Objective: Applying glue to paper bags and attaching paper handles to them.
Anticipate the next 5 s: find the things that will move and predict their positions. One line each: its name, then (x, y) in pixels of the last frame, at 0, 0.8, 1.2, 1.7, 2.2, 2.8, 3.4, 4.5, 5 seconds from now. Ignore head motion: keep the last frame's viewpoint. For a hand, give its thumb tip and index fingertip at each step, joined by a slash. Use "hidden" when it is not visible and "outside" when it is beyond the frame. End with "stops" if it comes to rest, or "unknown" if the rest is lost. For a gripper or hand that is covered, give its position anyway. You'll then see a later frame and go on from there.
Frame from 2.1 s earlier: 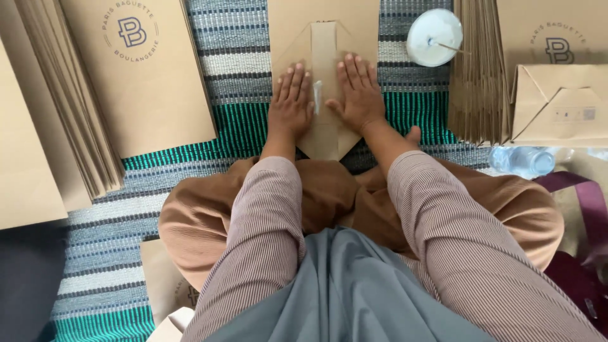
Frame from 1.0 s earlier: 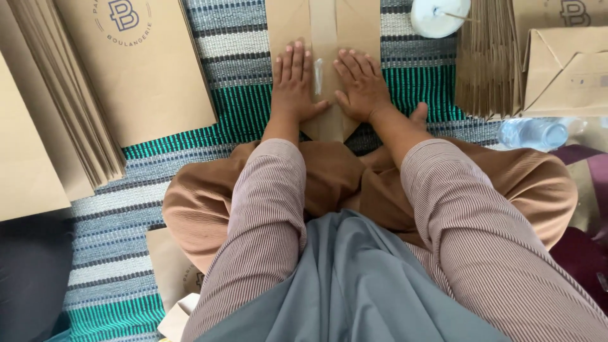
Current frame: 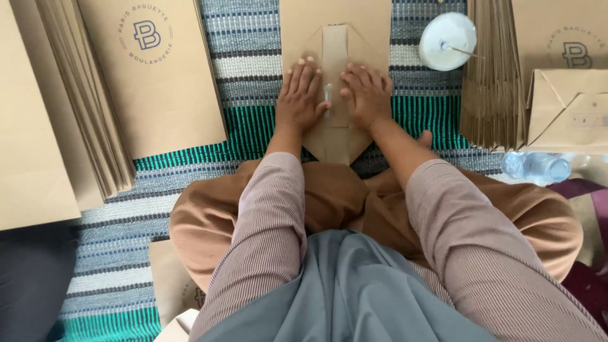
thin wooden glue applicator stick: (463, 51) (463, 51) (463, 51) (463, 51) (453, 49) (456, 42) (443, 52) (331, 45) (308, 78)
left hand: (332, 103)/(318, 68) (313, 52)/(319, 31) (313, 115)/(306, 77) (315, 125)/(305, 81) (319, 141)/(297, 103) (315, 129)/(299, 95) (318, 126)/(298, 93) (317, 120)/(299, 90) (323, 121)/(304, 94)
right hand: (343, 89)/(342, 76) (353, 39)/(345, 26) (348, 95)/(357, 68) (335, 110)/(350, 75) (451, 57)/(459, 50) (463, 41)/(475, 41) (445, 53)/(452, 55) (337, 46)/(339, 51) (309, 82)/(314, 80)

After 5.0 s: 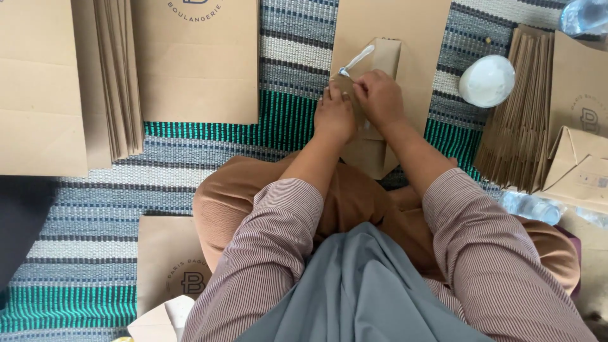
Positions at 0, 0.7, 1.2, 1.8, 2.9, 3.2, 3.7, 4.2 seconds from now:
thin wooden glue applicator stick: (355, 81) (373, 63) (383, 57) (348, 83) (366, 69) (361, 73) (391, 57) (404, 57)
right hand: (354, 85)/(359, 84) (374, 69)/(377, 75) (385, 60)/(385, 64) (347, 86)/(352, 85) (366, 72)/(370, 75) (363, 75)/(365, 82) (394, 62)/(393, 68) (406, 63)/(405, 68)

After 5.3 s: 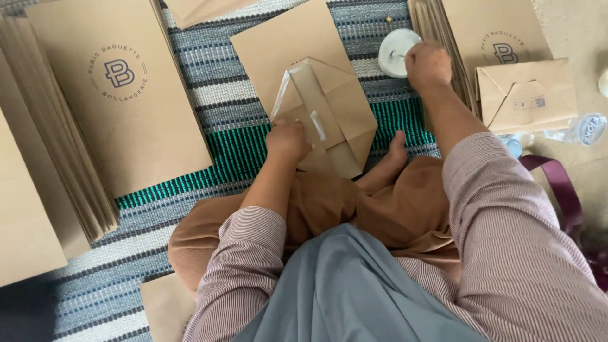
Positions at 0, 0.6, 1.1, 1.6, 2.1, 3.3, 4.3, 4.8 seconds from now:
thin wooden glue applicator stick: (408, 56) (348, 69) (329, 65) (350, 73) (365, 78) (341, 66) (401, 49) (401, 43)
right hand: (411, 54)/(412, 60) (350, 67)/(352, 72) (331, 63)/(333, 65) (349, 72)/(352, 71) (368, 78)/(369, 79) (354, 67)/(347, 66) (405, 43)/(412, 49) (407, 42)/(408, 47)

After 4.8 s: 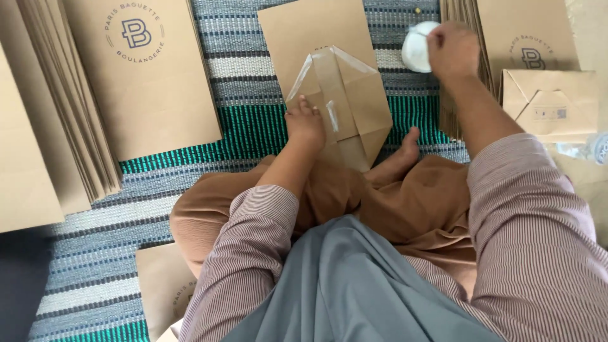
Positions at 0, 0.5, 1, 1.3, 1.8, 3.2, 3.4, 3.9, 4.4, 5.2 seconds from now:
brown paper bag with folded bottom flaps: (332, 88) (331, 88) (331, 87) (331, 87) (331, 86) (334, 52) (340, 68) (346, 79) (347, 79) (353, 90)
thin wooden glue applicator stick: (427, 36) (348, 51) (348, 52) (327, 58) (344, 55) (434, 47) (424, 54) (344, 120) (331, 119) (363, 134)
left hand: (318, 138)/(314, 107) (321, 135)/(314, 106) (319, 135)/(315, 106) (319, 137)/(315, 106) (320, 132)/(314, 105) (322, 125)/(318, 95) (306, 114)/(311, 97) (310, 140)/(311, 127) (303, 129)/(308, 126) (306, 129)/(312, 121)
right hand: (434, 36)/(433, 42) (348, 48)/(352, 50) (349, 52)/(353, 55) (328, 57)/(329, 57) (345, 58)/(348, 61) (439, 44)/(442, 47) (423, 55)/(421, 55) (342, 117)/(345, 117) (329, 113)/(340, 120) (373, 132)/(380, 138)

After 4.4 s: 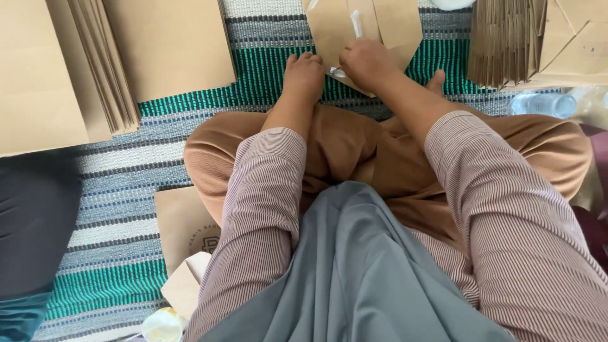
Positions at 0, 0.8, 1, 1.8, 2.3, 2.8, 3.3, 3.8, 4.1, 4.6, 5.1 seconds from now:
brown paper bag with folded bottom flaps: (364, 21) (369, 35) (369, 32) (368, 34) (366, 34) (364, 32) (360, 30) (339, 33) (338, 31) (332, 15) (339, 26)
thin wooden glue applicator stick: (345, 66) (378, 81) (355, 71) (373, 83) (382, 85) (389, 82) (366, 87) (396, 62) (380, 81) outside (436, 18)
left hand: (316, 79)/(321, 76) (319, 79)/(326, 72) (317, 82)/(325, 72) (321, 78)/(326, 69) (337, 75)/(344, 71) (335, 77)/(345, 71) (331, 78)/(340, 73) (312, 76)/(319, 76) (342, 92)/(364, 74) (342, 94)/(361, 77) (340, 91)/(364, 72)
right hand: (343, 60)/(354, 67) (388, 79)/(395, 84) (354, 68)/(362, 74) (386, 81)/(388, 89) (391, 86)/(396, 83) (372, 89)/(397, 89) (363, 88)/(363, 91) (395, 54)/(397, 56) (383, 79)/(383, 83) outside (445, 20)/(442, 15)

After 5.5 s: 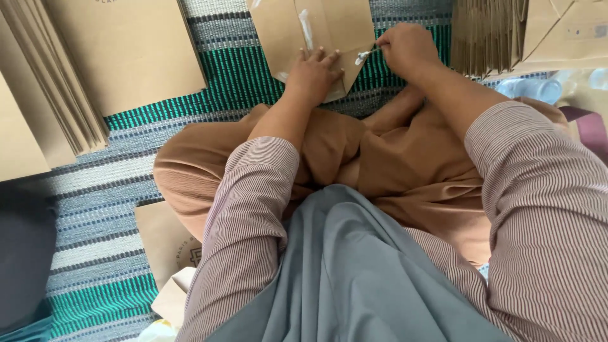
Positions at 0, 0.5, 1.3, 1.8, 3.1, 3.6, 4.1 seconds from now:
thin wooden glue applicator stick: (375, 49) (361, 87) (368, 71) (389, 47) (380, 51) (368, 67) (376, 58)
right hand: (382, 40)/(380, 43) (369, 81)/(363, 89) (374, 67)/(369, 72) (394, 42)/(391, 44) (385, 46)/(380, 49) (375, 62)/(369, 69) (384, 52)/(378, 56)

